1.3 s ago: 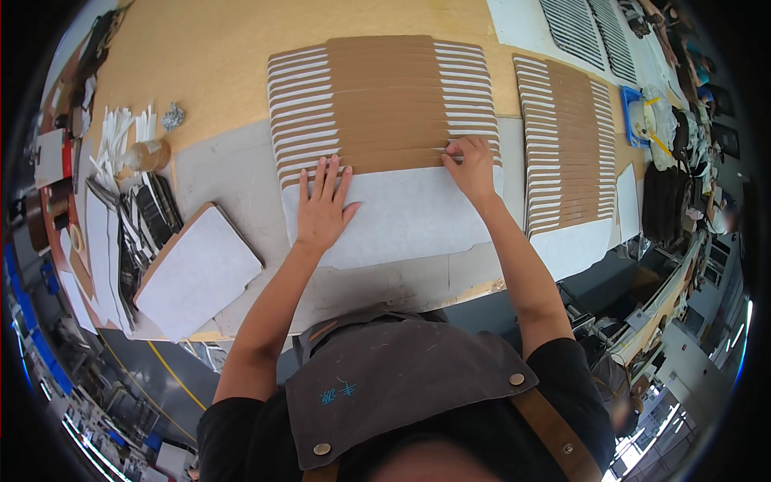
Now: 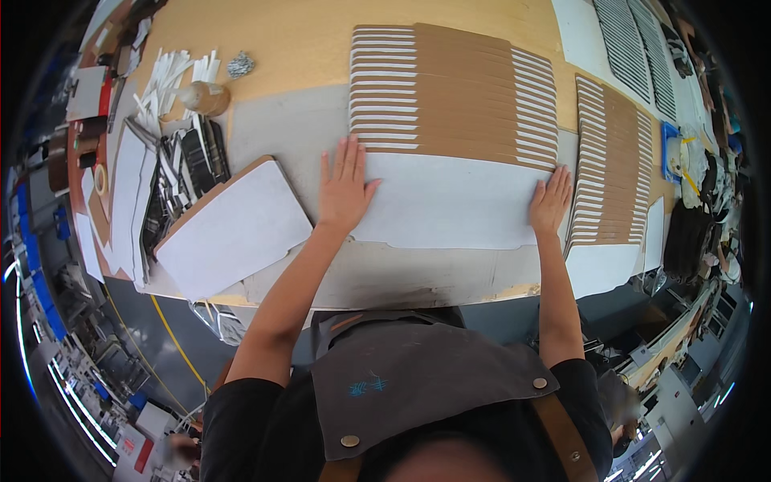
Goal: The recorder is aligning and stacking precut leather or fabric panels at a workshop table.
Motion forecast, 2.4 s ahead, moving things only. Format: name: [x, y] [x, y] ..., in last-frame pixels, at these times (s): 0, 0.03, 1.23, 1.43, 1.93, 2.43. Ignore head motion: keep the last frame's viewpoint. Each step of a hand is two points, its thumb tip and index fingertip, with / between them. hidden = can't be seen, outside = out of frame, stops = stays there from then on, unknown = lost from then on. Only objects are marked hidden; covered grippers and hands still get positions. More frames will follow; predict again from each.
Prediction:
white panel with brown edge: [235, 229] [235, 229] [232, 234] [229, 235] [294, 232] [448, 211]
left hand: [374, 180]/[361, 147] [363, 179]/[349, 148] [278, 172]/[274, 160] [269, 182]/[266, 174] [198, 246]/[188, 243] [368, 173]/[358, 168]
right hand: [538, 182]/[555, 165] [537, 181]/[554, 164] [292, 179]/[297, 163] [279, 179]/[278, 166] [378, 186]/[387, 185] [543, 192]/[540, 194]

